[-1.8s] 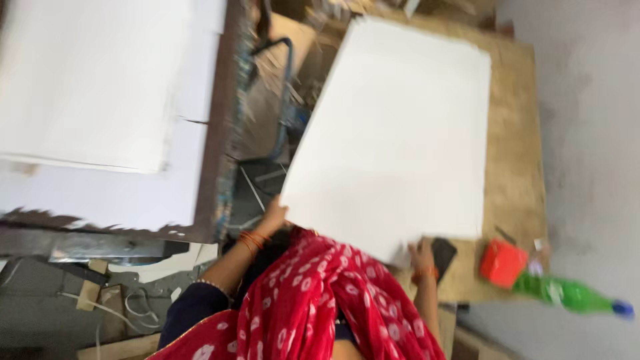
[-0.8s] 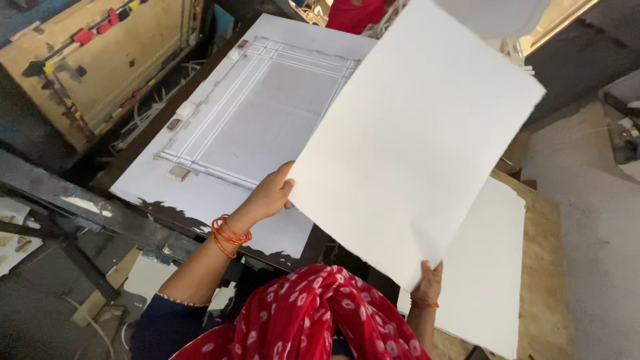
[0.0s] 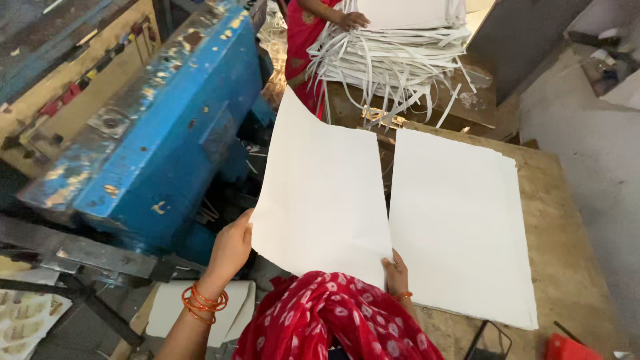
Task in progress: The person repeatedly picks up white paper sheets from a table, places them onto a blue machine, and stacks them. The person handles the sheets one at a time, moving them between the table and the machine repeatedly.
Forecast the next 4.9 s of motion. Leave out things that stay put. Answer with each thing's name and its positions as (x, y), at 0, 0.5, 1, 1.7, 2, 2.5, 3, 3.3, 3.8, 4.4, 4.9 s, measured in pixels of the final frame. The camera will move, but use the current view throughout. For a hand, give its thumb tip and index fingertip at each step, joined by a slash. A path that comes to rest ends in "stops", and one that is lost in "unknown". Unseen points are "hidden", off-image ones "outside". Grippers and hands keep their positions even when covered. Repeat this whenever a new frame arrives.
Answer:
white paper sheet: (322, 200) (403, 159) (382, 108) (244, 132) (236, 142) (224, 178) stops
white paper sheet: (460, 220) (460, 220) (460, 220) (460, 220) (460, 220) (460, 220) (465, 257) (459, 266) (458, 259) (428, 224) (382, 148)
left hand: (253, 224)/(255, 207) (301, 219)/(306, 197) (265, 199)/(268, 172) (179, 175)/(174, 176) (168, 189)/(162, 190) (140, 197)/(128, 198) unknown
right hand: (383, 255)/(384, 241) (445, 263)/(450, 249) (442, 223)/(448, 204) (311, 170)/(315, 160) (304, 195)/(309, 185) (388, 228)/(400, 230) (395, 269)/(408, 269) (395, 271)/(407, 269) (388, 270)/(405, 267) (444, 319)/(461, 317) (439, 249)/(442, 235)

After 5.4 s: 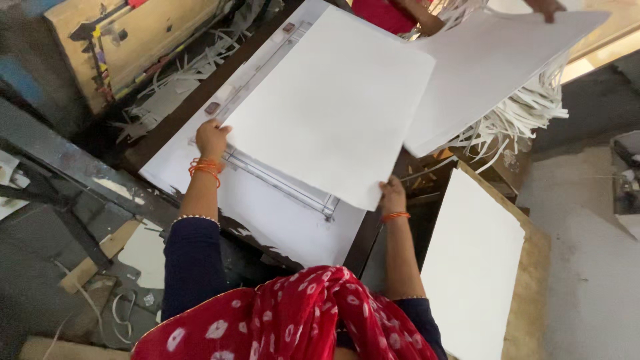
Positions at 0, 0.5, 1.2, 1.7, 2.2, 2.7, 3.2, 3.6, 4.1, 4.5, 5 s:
white paper sheet: (330, 105) (297, 118) (297, 118) (297, 118) (297, 118) (297, 118) (297, 118) (297, 118) hidden hidden hidden
white paper sheet: (472, 265) (472, 265) (454, 312) (454, 322) (466, 296) (440, 272) (408, 140) (307, 117) (294, 147) stops
white paper sheet: hidden hidden hidden hidden hidden hidden (470, 273) (470, 273) (470, 273) (470, 273) (467, 308)
left hand: (236, 122)/(226, 123) (185, 129)/(165, 121) (260, 244)/(250, 221) (406, 330)/(406, 321) (399, 311)/(405, 303) (376, 261)/(381, 251) (288, 126)/(287, 126) (213, 138)/(201, 138) (182, 134)/(166, 134) unknown
right hand: (380, 180)/(381, 171) (402, 218)/(401, 213) (392, 311)/(407, 314) (394, 311)/(404, 310) (430, 321)/(436, 318) (416, 342)/(415, 331) (432, 225)/(435, 208) (346, 189)/(349, 179) (409, 258)/(416, 261) (382, 295)/(408, 299) (401, 304)/(407, 301)

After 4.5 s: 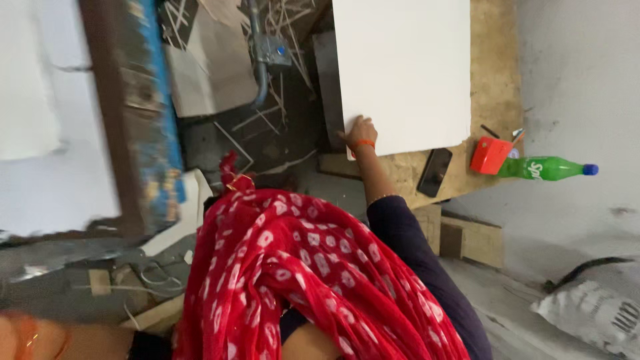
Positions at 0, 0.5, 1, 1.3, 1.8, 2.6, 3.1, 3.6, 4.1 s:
white paper sheet: (405, 65) (414, 90) (420, 70) (388, 54) outside outside outside stops
white paper sheet: hidden hidden hidden hidden (423, 33) (423, 33) (423, 33) (402, 95) (398, 100)
right hand: (332, 132)/(360, 116) (350, 130)/(359, 119) (360, 117)/(359, 113) (394, 149)/(410, 140) (389, 110)/(392, 91) (189, 52)/(187, 36) (328, 78)/(340, 75) (343, 131)/(356, 122) (345, 131)/(354, 121)

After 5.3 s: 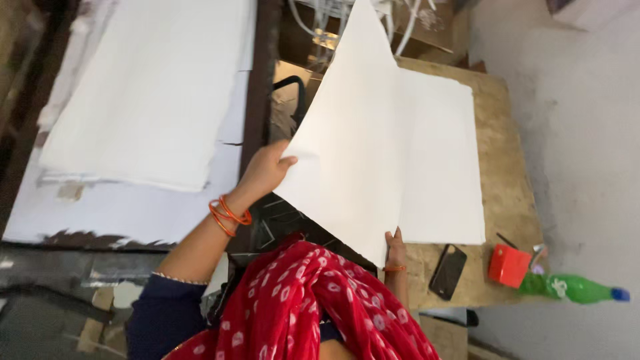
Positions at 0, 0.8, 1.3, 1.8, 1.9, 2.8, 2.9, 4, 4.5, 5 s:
white paper sheet: (350, 150) (170, 83) (148, 99) (148, 99) (148, 99) (148, 99) (148, 99) (148, 99) hidden hidden
white paper sheet: (440, 160) (440, 160) (440, 160) (426, 175) (425, 181) (397, 157) (386, 166) (174, 50) (105, 93) (142, 117)
left hand: (295, 156)/(290, 148) (78, 143)/(63, 153) unknown
right hand: (387, 224)/(393, 212) (239, 134)/(243, 128) (332, 150)/(337, 148) (362, 215)/(376, 211) (363, 215)/(374, 213) (415, 230)/(423, 227) (416, 244)/(428, 242) (279, 102)/(278, 87) (298, 138)/(298, 134) (358, 213)/(377, 207)

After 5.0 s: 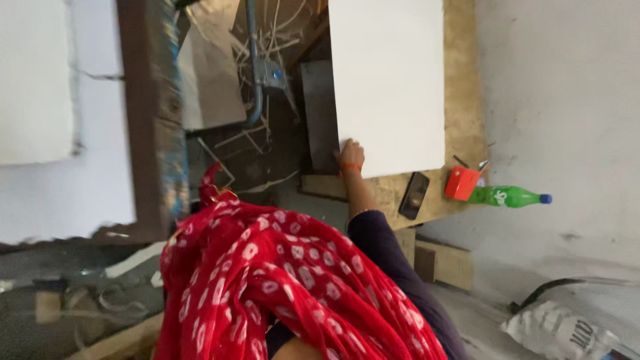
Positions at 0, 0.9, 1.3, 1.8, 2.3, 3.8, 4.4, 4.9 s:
white paper sheet: (388, 80) (399, 122) (395, 81) (347, 89) outside hidden hidden hidden
white paper sheet: hidden hidden hidden (404, 77) (404, 77) (387, 109) (386, 94) (349, 91)
left hand: (7, 260)/outside (362, 161)/(360, 157) (330, 152)/(335, 144) (296, 106)/(303, 98) outside (93, 171)/(63, 155) (368, 166)/(367, 157) (274, 142)/(276, 136)
right hand: (330, 148)/(349, 139) (333, 154)/(341, 145) (375, 156)/(382, 147) (377, 169)/(375, 162) (313, 44)/(318, 12) (334, 149)/(344, 146) (331, 145)/(340, 142) (384, 170)/(390, 167)

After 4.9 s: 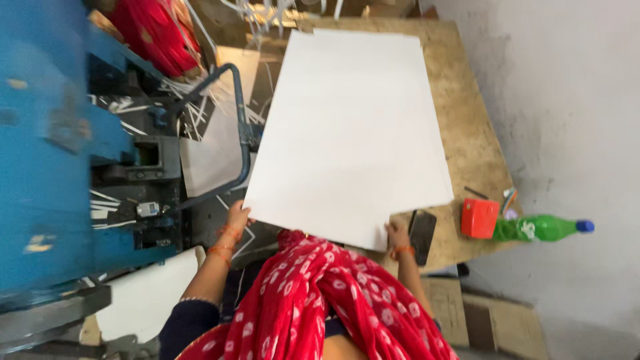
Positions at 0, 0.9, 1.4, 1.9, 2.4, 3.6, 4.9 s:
white paper sheet: (335, 140) (80, 22) (32, 111) (17, 151) stops
white paper sheet: hidden (360, 115) (360, 115) (360, 115) (376, 167) (366, 129) (36, 101)
left hand: (260, 197)/(263, 191) outside outside (2, 272)/outside (95, 240)/(81, 221) (307, 202)/(314, 195) outside
right hand: (384, 213)/(392, 209) (229, 90)/(227, 66) (197, 137)/(199, 130) (315, 190)/(339, 185) (325, 204)/(338, 199) (368, 195)/(382, 185) (171, 143)/(171, 131)

